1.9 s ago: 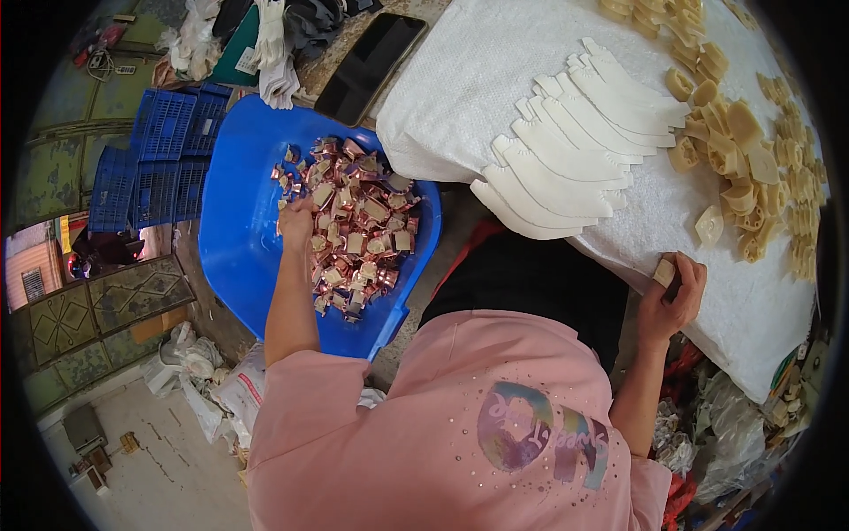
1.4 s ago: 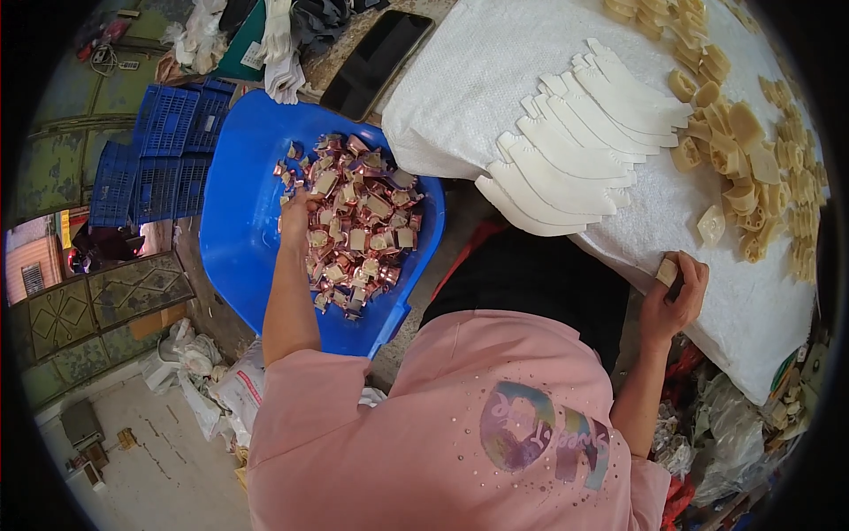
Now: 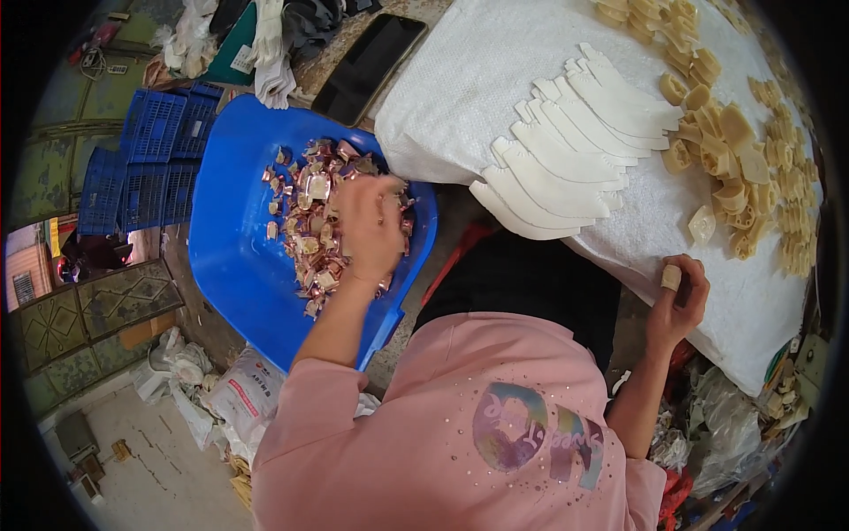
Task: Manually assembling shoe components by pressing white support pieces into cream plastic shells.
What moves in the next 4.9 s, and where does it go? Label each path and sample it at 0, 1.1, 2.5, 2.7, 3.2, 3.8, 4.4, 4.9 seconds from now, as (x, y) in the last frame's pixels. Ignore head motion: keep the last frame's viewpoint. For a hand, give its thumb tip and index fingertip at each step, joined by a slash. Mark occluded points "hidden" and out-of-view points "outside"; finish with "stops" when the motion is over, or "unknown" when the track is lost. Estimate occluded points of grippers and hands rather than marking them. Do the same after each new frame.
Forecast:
cream plastic heel shell: (702, 224) (702, 224) (702, 224) (699, 214) (698, 245) (699, 287) (672, 279) (668, 263)
curved white strip with metallic pink back: (566, 163) (566, 163) (612, 210) (616, 216) (618, 219) (625, 220) (639, 230) (641, 234)
left hand: (388, 195)/(389, 180) (506, 182)/(525, 173) (607, 202)/(622, 198) (613, 206)/(628, 199) (609, 216)/(628, 202) (617, 211)/(636, 215) (639, 243)/(660, 243) (639, 248)/(652, 236)
right hand: (668, 269)/(678, 258) (613, 207)/(613, 177) (687, 271)/(700, 243) (693, 249)/(702, 216) (676, 247)/(705, 215) (680, 289)/(717, 276) (656, 280)/(692, 280) (657, 266)/(688, 265)

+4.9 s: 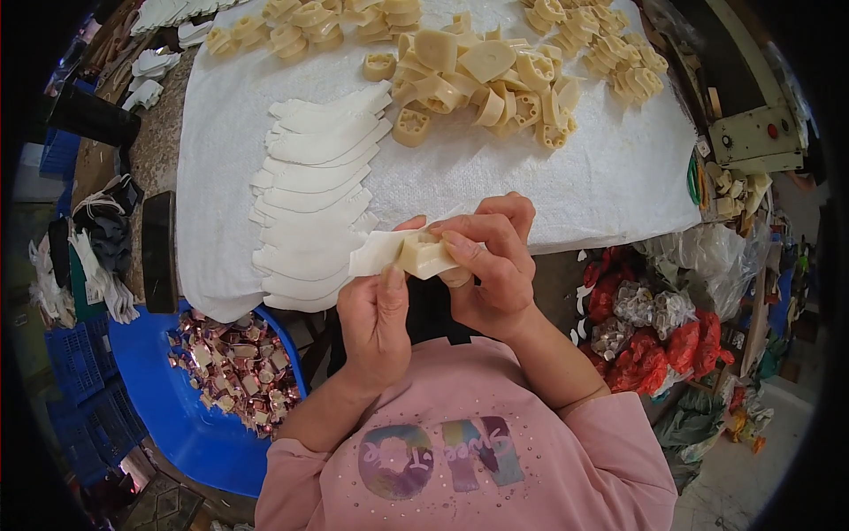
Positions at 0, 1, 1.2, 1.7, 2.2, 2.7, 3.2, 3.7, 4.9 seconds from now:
cream plastic heel shell: (424, 255) (429, 257) (434, 276) (431, 269) (434, 285) (454, 272) (461, 294) (435, 275) (460, 275)
curved white strip with metallic pink back: (382, 251) (417, 252) (419, 264) (416, 261) (458, 250) (455, 262) (465, 280) (445, 254) (435, 278)
left hand: (386, 267)/(412, 232) (399, 266)/(402, 239) (417, 268)/(416, 255) (426, 275)/(420, 275) (420, 294)/(418, 297) (441, 293)/(443, 293) (436, 298)/(431, 306) (423, 275)/(416, 264) (444, 319)/(445, 287)
right hand: (437, 253)/(442, 242) (448, 265)/(441, 258) (446, 282)/(443, 271) (445, 281)/(439, 269) (489, 255)/(469, 240) (485, 277)/(462, 260) (471, 289)/(451, 247) (465, 259)/(444, 216) (458, 284)/(459, 222)

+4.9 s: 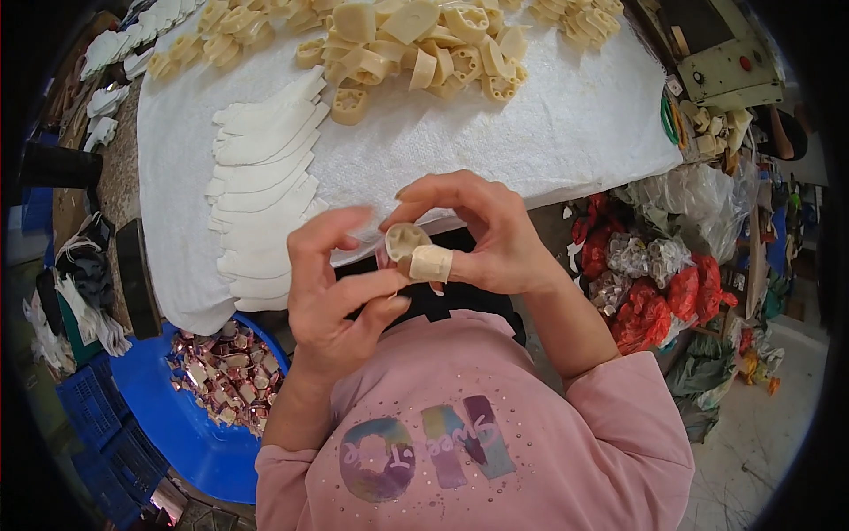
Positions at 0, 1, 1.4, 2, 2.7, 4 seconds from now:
cream plastic heel shell: (406, 244) (403, 287) (378, 254) (374, 241) (404, 255) (377, 234)
curved white strip with metallic pink back: (386, 252) (372, 252) (366, 252) (357, 239) (392, 278) (392, 220)
left hand: (402, 294)/(397, 260) (377, 279)/(376, 210) (373, 251)/(363, 203) (347, 267)/(344, 174) (404, 265)/(391, 222) (403, 234)/(356, 218)
right hand: (413, 255)/(403, 190) (385, 262)/(367, 261) (398, 265)/(361, 229) (384, 246)/(390, 204) (402, 225)/(413, 232) (412, 210)/(388, 192)

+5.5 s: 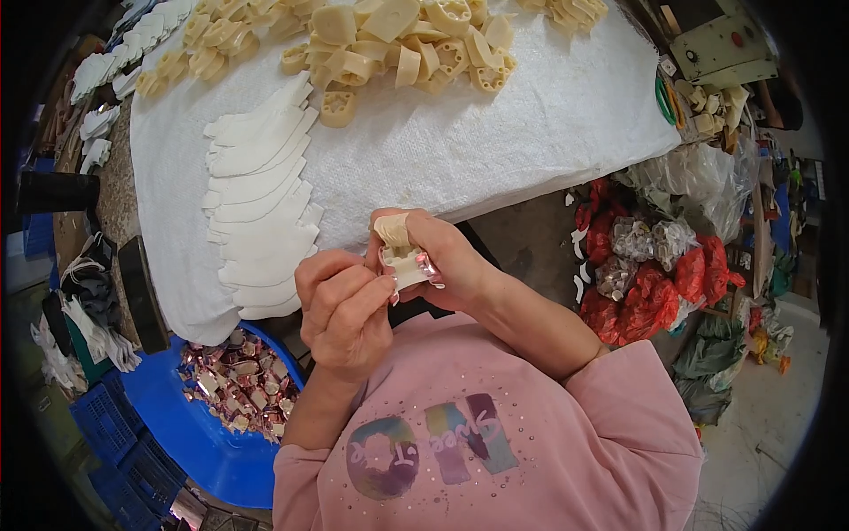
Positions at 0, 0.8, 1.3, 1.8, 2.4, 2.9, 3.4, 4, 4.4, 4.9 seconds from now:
curved white strip with metallic pink back: (261, 232) (261, 232) (261, 232) (238, 282) (235, 281) (239, 273) (243, 265) (325, 205) (376, 185) (364, 205)
left hand: (389, 276)/(389, 280) (225, 330)/(218, 315) (220, 328)/(194, 309) (272, 286)/(213, 263) (272, 286)/(232, 263) (237, 282)/(226, 264) (234, 270)/(230, 248) (248, 270)/(234, 264) (276, 261)/(245, 232) (354, 214)/(370, 201)
right hand: (389, 223)/(382, 254) (331, 226)/(320, 210) (321, 241)/(300, 229) (256, 271)/(244, 262) (261, 286)/(244, 266) (258, 264)/(244, 262) (264, 257)/(251, 257) (352, 142)/(353, 137) (390, 175)/(392, 163) (485, 91)/(502, 63)

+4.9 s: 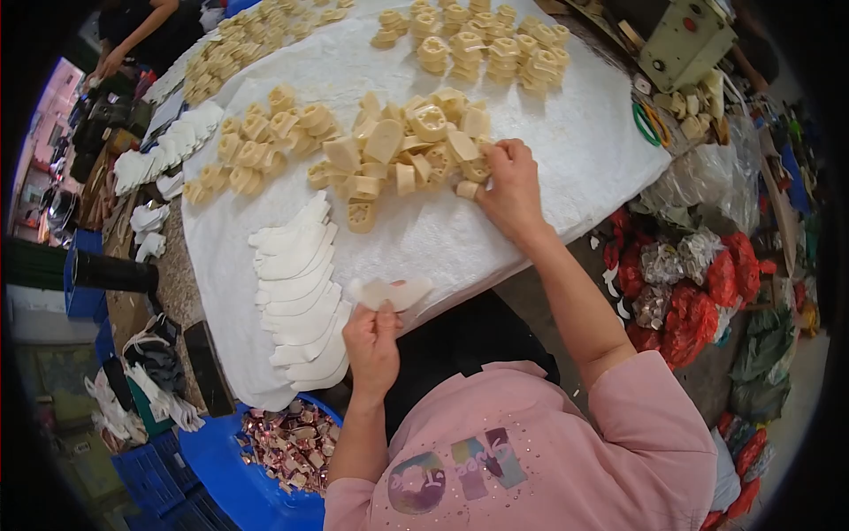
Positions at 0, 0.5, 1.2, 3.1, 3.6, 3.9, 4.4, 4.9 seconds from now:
curved white strip with metallic pink back: (393, 293) (371, 294) (362, 298) (352, 322) (378, 324) (380, 316) (396, 326) (390, 316)
cream plastic heel shell: (475, 171) (460, 228) (443, 261) (378, 316) (389, 313) (388, 311) (405, 330) (400, 326)
left hand: (384, 302)/(397, 289) (361, 299)/(370, 279) (337, 310)/(359, 287) (341, 327)/(357, 309) (374, 325)/(377, 309) (378, 330)/(371, 305) (401, 319)/(391, 322) (387, 327)/(375, 321)
right hand: (475, 178)/(483, 149) (474, 240)/(456, 210) (451, 274)/(438, 243) (410, 322)/(389, 322) (425, 320)/(410, 324) (418, 310)/(403, 311) (429, 330)/(416, 330) (430, 321)/(413, 317)

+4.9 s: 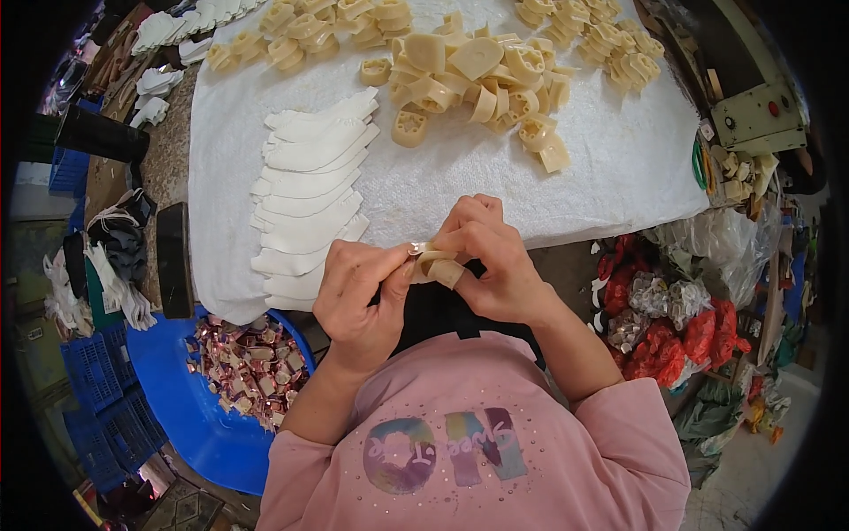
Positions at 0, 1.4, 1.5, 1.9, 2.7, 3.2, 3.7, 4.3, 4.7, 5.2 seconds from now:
curved white strip with metallic pink back: (415, 248) (446, 218) (454, 234) (455, 252) (443, 270) (450, 238) (458, 229) (426, 245) (426, 291) (462, 309)
cream plastic heel shell: (424, 264) (411, 254) (428, 266) (449, 262) (446, 279) (430, 252) (449, 253) (444, 251) (440, 265) (456, 288)
left hand: (411, 261)/(400, 250) (402, 267)/(402, 268) (418, 276)/(419, 277) (437, 283)/(447, 273) (441, 285)/(427, 287) (425, 253)/(413, 244) (442, 247)/(434, 242) (445, 268)/(436, 260) (423, 253)/(434, 206) (424, 270)/(428, 202)
right hand: (454, 268)/(444, 258) (457, 258)/(451, 241) (471, 247)/(451, 238) (482, 256)/(456, 249) (452, 269)/(439, 252) (455, 232)/(436, 213) (452, 244)/(452, 231) (461, 242)/(438, 202) (440, 281)/(435, 221) (430, 242)/(426, 256)

